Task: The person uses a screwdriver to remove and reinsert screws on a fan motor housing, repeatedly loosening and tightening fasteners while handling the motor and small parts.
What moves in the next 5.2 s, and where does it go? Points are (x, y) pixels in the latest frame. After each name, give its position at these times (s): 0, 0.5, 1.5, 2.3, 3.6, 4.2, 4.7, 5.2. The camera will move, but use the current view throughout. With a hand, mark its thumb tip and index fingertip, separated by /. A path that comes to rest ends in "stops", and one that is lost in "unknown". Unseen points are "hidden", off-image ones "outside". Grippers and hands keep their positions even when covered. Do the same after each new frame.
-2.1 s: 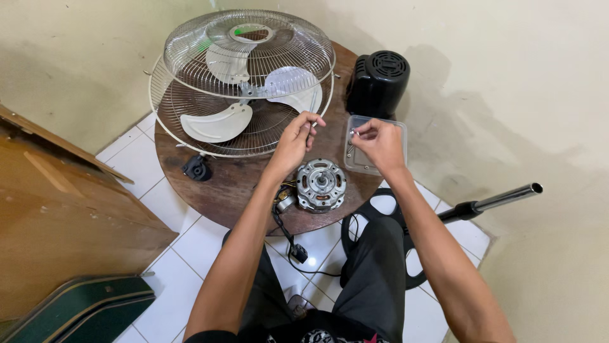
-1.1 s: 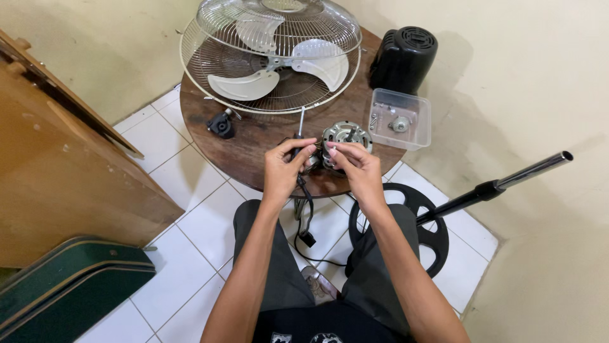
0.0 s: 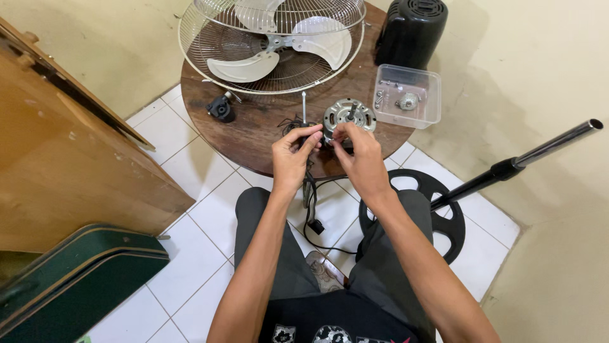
black-handled screwdriver: (304, 122) (308, 125) (330, 126) (336, 127) (369, 138) (332, 100) (323, 99) (331, 109)
small metal screw: (322, 131) (325, 136) (346, 136) (354, 137) (380, 152) (365, 146) stops
small metal nut: (335, 138) (352, 132) (372, 141) hidden hidden hidden hidden hidden
left hand: (319, 136)/(320, 127) (323, 141)/(324, 132) (343, 141)/(345, 131) (350, 143)/(351, 133) (376, 157)/(380, 146) (369, 142)/(346, 100) (364, 134)/(336, 108) (360, 147)/(342, 102)
right hand: (334, 145)/(337, 133) (354, 136)/(367, 124) (374, 148)/(374, 137) (375, 140)/(368, 145) (383, 158)/(377, 151) (373, 153)/(369, 146) (367, 149)/(363, 142) (366, 150)/(364, 142)

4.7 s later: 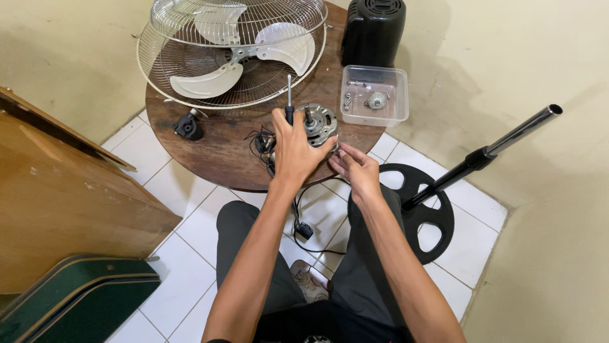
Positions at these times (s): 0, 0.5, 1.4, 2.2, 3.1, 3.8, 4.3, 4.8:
black-handled screwdriver: (289, 109) (298, 117) (321, 147) (312, 137) (290, 100) (287, 106) (285, 105) (283, 101)
left hand: (334, 139)/(304, 116) (332, 152)/(308, 110) (335, 160)/(335, 142) (332, 141)/(335, 129) (304, 121)/(315, 106) (301, 125)/(313, 108) stops
right hand: (343, 153)/(340, 145) (343, 153)/(340, 145) (345, 153)/(338, 148) (348, 148)/(344, 143) (343, 124)/(339, 116) (344, 127)/(339, 113) (342, 127)/(339, 111) (338, 118)/(342, 107)

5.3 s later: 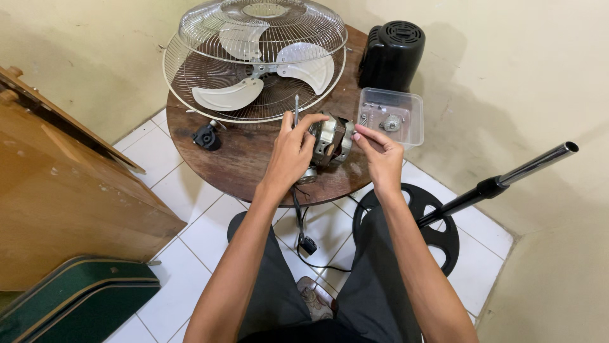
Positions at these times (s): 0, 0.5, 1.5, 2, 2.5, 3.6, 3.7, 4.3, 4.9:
black-handled screwdriver: (296, 114) (312, 119) (307, 125) (309, 133) (309, 135) (307, 137) (307, 136) (311, 134) (304, 148)
left hand: (309, 136)/(324, 118) (331, 145)/(332, 124) (327, 149)/(327, 130) (331, 158)/(329, 136) (330, 161)/(330, 138) (334, 160)/(332, 139) (335, 161)/(333, 140) (312, 160)/(326, 140) (311, 155)/(313, 136)
right hand: (357, 137)/(358, 126) (355, 139)/(352, 129) (344, 139)/(351, 123) (332, 143)/(353, 126) (331, 147)/(357, 134) (348, 145)/(351, 138) (347, 144)/(349, 136) (317, 156)/(350, 141) (317, 157)/(348, 142)

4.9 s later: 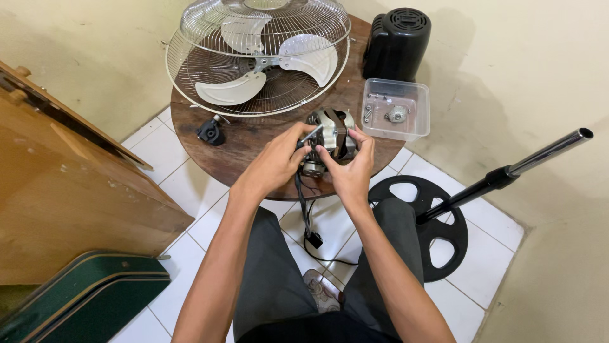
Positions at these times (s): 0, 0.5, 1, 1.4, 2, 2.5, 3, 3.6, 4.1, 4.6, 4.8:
left hand: (312, 147)/(315, 127) (311, 149)/(317, 134) (312, 147)/(319, 134) (313, 142)/(318, 136) (306, 133)/(304, 115) (293, 126)/(284, 112) (288, 130)/(276, 119) (296, 139)/(292, 127) (304, 138)/(296, 128) (307, 143)/(307, 129) (304, 135)/(302, 135)
right hand: (319, 149)/(351, 132) (320, 150)/(353, 132) (320, 151)/(352, 134) (320, 150)/(351, 134) (320, 150)/(352, 134) (321, 150)/(351, 134) (321, 150)/(351, 135) (321, 150)/(352, 136) (320, 149)/(352, 134) (334, 149)/(348, 133) (347, 136)/(345, 132)

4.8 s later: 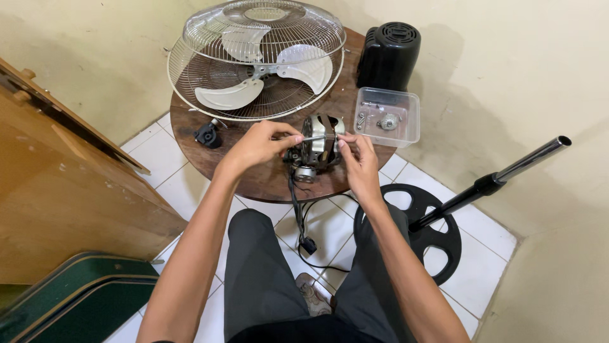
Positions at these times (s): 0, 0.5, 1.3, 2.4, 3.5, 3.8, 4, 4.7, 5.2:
black-handled screwdriver: (303, 140) (307, 142) (301, 142) (305, 143) (308, 144) (306, 146) (302, 147) (309, 145) (315, 141)
left hand: (300, 141)/(298, 141) (305, 142)/(305, 146) (296, 148)/(295, 143) (304, 146)/(303, 145) (299, 152)/(307, 141) (305, 153)/(306, 141) (303, 154)/(306, 142) (310, 152)/(319, 139) (302, 154)/(321, 135)
right hand: (341, 143)/(339, 139) (339, 145)/(335, 127) (338, 144)/(330, 131) (340, 144)/(330, 136) (340, 145)/(331, 131) (339, 144)/(342, 121) (325, 157)/(342, 137) (311, 153)/(343, 128) (312, 154)/(343, 129)

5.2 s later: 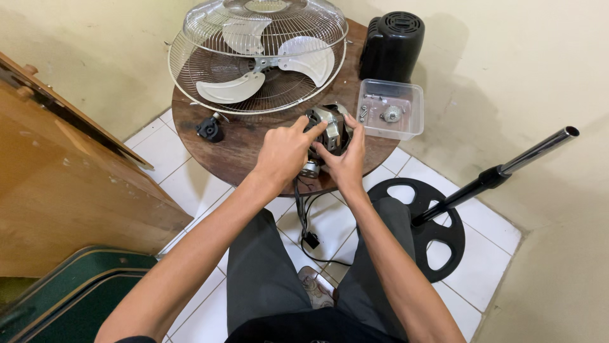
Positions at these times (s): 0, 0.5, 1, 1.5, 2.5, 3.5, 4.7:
black-handled screwdriver: (318, 131) (318, 134) (322, 131) (311, 136) (323, 137) (323, 138) (305, 152)
left hand: (304, 144)/(323, 124) (315, 139)/(311, 123) (313, 141)/(326, 124) (320, 139)/(324, 121) (323, 146)/(326, 133) (324, 140)/(313, 156) (324, 138)/(325, 150)
right hand: (315, 143)/(346, 118) (318, 144)/(350, 120) (318, 146)/(349, 121) (317, 150)/(352, 119) (321, 151)/(351, 124) stops

